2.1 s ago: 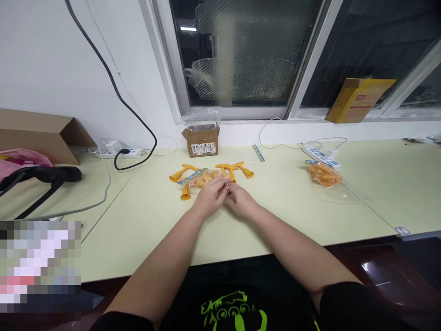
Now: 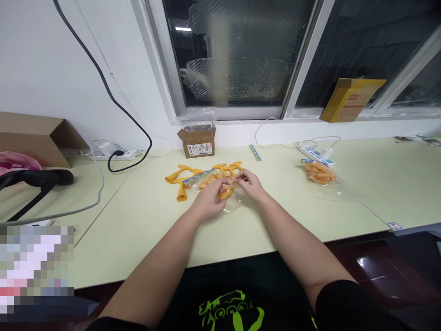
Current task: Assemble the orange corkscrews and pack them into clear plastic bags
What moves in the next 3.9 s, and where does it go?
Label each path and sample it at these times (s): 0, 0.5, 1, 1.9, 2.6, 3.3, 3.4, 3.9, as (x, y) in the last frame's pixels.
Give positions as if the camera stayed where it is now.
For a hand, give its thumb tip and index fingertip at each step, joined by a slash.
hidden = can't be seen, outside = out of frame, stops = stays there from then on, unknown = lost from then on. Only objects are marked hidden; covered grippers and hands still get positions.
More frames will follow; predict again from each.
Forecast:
orange T-shaped corkscrew: (226, 191) (222, 188) (215, 190) hidden hidden hidden hidden hidden
orange T-shaped corkscrew: (231, 171) (235, 174) (242, 173) (250, 181) (228, 191) (220, 189) (220, 190) (224, 184)
left hand: (220, 200)/(228, 187) (210, 190)/(216, 181) (202, 192)/(204, 186) (217, 195)/(213, 196) (214, 183)/(211, 189) (218, 184)/(218, 187) (219, 185)/(219, 188) (221, 188)/(221, 191)
right hand: (238, 179)/(235, 179) (240, 180)/(238, 178) (243, 182)/(245, 172) (254, 160)/(246, 171) (241, 200)/(230, 194) (226, 192)/(215, 185) (225, 194)/(216, 187) (228, 192)/(227, 184)

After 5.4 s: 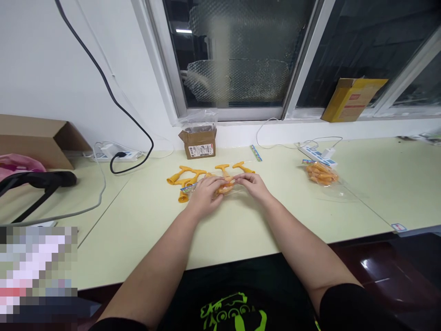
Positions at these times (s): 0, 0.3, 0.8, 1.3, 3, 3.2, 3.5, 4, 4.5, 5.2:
clear plastic bag with blue header: (215, 188) (221, 185) (220, 200) (223, 196) (211, 187) (218, 188) (229, 187) (225, 198) (222, 227) (282, 202)
left hand: (221, 194)/(229, 184) (216, 183)/(218, 175) (208, 174)/(212, 179) (210, 176)/(200, 175) (195, 171)/(200, 171) (211, 179)/(212, 169) (224, 189)/(222, 170) (217, 178)/(217, 179) (229, 190)/(223, 192) (228, 191)/(227, 188)
right hand: (236, 179)/(235, 179) (254, 170)/(245, 167) (235, 181)/(235, 181) (242, 174)/(236, 174) (225, 196)/(223, 182) (219, 206)/(223, 172) (228, 188)/(227, 175) (241, 172)/(233, 179) (234, 201)/(238, 199) (303, 198)/(304, 201)

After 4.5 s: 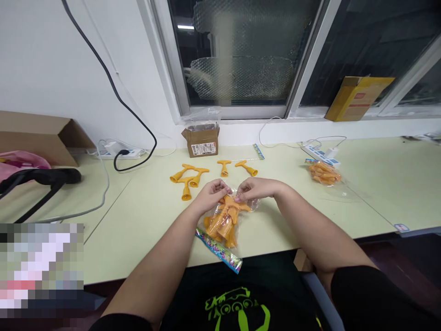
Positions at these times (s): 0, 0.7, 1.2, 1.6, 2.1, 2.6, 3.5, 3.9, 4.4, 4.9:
clear plastic bag with blue header: (225, 225) (285, 201) (295, 191) (300, 174) stops
clear plastic bag with blue header: (248, 154) (248, 154) (248, 154) (248, 154) (248, 154) (248, 152) (237, 178) (241, 186) (221, 170) (213, 171)
left hand: (232, 189)/(226, 191) (231, 190)/(230, 187) (233, 197)/(234, 194) (232, 201)/(234, 198) (233, 204)/(235, 201) (232, 205)/(235, 203) (221, 180)/(216, 177) (227, 191)/(217, 172) (214, 178)/(212, 173) (221, 184)/(215, 171)
right hand: (237, 200)/(241, 198) (305, 197)/(306, 201) (319, 192)/(319, 196) (309, 184)/(315, 189) (266, 183)/(263, 178) (258, 166)/(253, 163) (264, 165)/(265, 163) (265, 166)/(269, 168) (249, 177)/(250, 179) (230, 196)/(225, 181)

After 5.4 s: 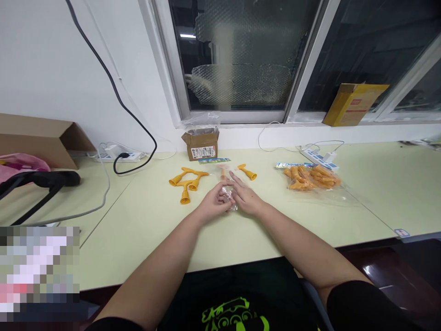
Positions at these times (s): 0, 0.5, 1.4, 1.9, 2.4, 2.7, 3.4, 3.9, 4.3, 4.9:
clear plastic bag with blue header: (222, 182) (230, 183) (216, 187) (215, 183) (209, 178) (207, 177) (217, 180) stops
orange T-shaped corkscrew: (247, 172) (247, 172) (247, 172) (248, 172) (265, 169) (257, 185) (241, 192) (231, 192) (222, 183) (223, 182)
left hand: (235, 203)/(234, 186) (215, 178)/(212, 176) (200, 175)/(202, 175) (194, 176)/(199, 176) (189, 174)/(196, 172) (186, 173)/(193, 171) (209, 174)/(207, 174) (222, 183)/(212, 178) (225, 187)/(213, 174) (232, 197)/(229, 182)
right hand: (232, 193)/(224, 181) (227, 200)/(224, 180) (237, 193)/(237, 197) (251, 180)/(251, 174) (270, 165)/(271, 166) (255, 174)/(254, 173) (240, 189)/(237, 185) (239, 198)/(229, 186) (230, 187)/(232, 192) (234, 183)/(233, 187)

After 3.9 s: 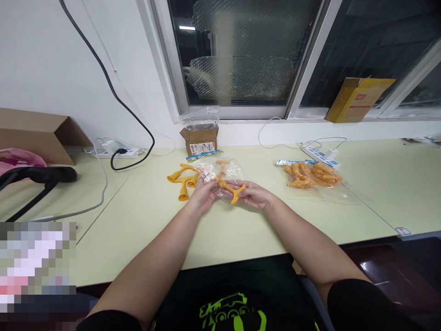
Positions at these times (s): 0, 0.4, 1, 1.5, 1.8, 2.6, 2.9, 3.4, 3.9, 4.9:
clear plastic bag with blue header: (216, 175) (218, 175) (218, 178) (215, 178) (206, 178) (221, 184) (234, 184) (235, 183) (233, 185) (220, 182)
orange T-shaped corkscrew: (230, 189) (221, 180) (222, 179) (212, 178) (203, 175) (217, 180) (230, 180) (229, 180) (228, 179) (209, 184)
orange T-shaped corkscrew: (223, 167) (223, 167) (223, 167) (223, 167) (223, 167) (242, 171) (247, 172) (269, 166) (250, 198) (220, 182)
left hand: (221, 180)/(211, 174) (224, 184)/(212, 170) (231, 194)/(228, 178) (220, 186)/(216, 171) (208, 178)/(208, 169) (218, 194)/(223, 177) (224, 190)/(214, 178) (226, 200)/(225, 187) (223, 183)/(220, 188) (231, 194)/(227, 198)
right hand: (238, 195)/(229, 183) (229, 184)/(231, 189) (233, 180)/(232, 184) (227, 191)/(224, 183) (237, 181)/(234, 175) unknown

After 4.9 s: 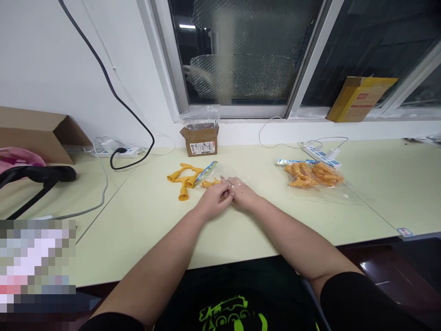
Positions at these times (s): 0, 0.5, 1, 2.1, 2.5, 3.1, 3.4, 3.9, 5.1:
orange T-shaped corkscrew: (209, 184) (213, 187) (217, 192) hidden hidden hidden hidden hidden hidden
orange T-shaped corkscrew: (194, 177) (194, 177) (195, 176) (232, 171) (241, 179) (245, 179) (230, 181) (224, 179) (230, 173)
left hand: (231, 194)/(227, 198) (240, 200)/(238, 202) (196, 183)/(198, 177) (221, 182)/(214, 182) (229, 189)/(222, 176) (225, 189)/(227, 178) (220, 182)/(220, 175) (228, 187)/(232, 184) (234, 194)/(236, 196)
right hand: (225, 194)/(218, 180) (226, 190)/(226, 183) (228, 200)/(224, 184) (246, 168)/(244, 163) (248, 176)/(245, 173) (255, 182)/(252, 176) (233, 183)/(233, 181) (226, 185)/(222, 181) (233, 178)/(235, 175)

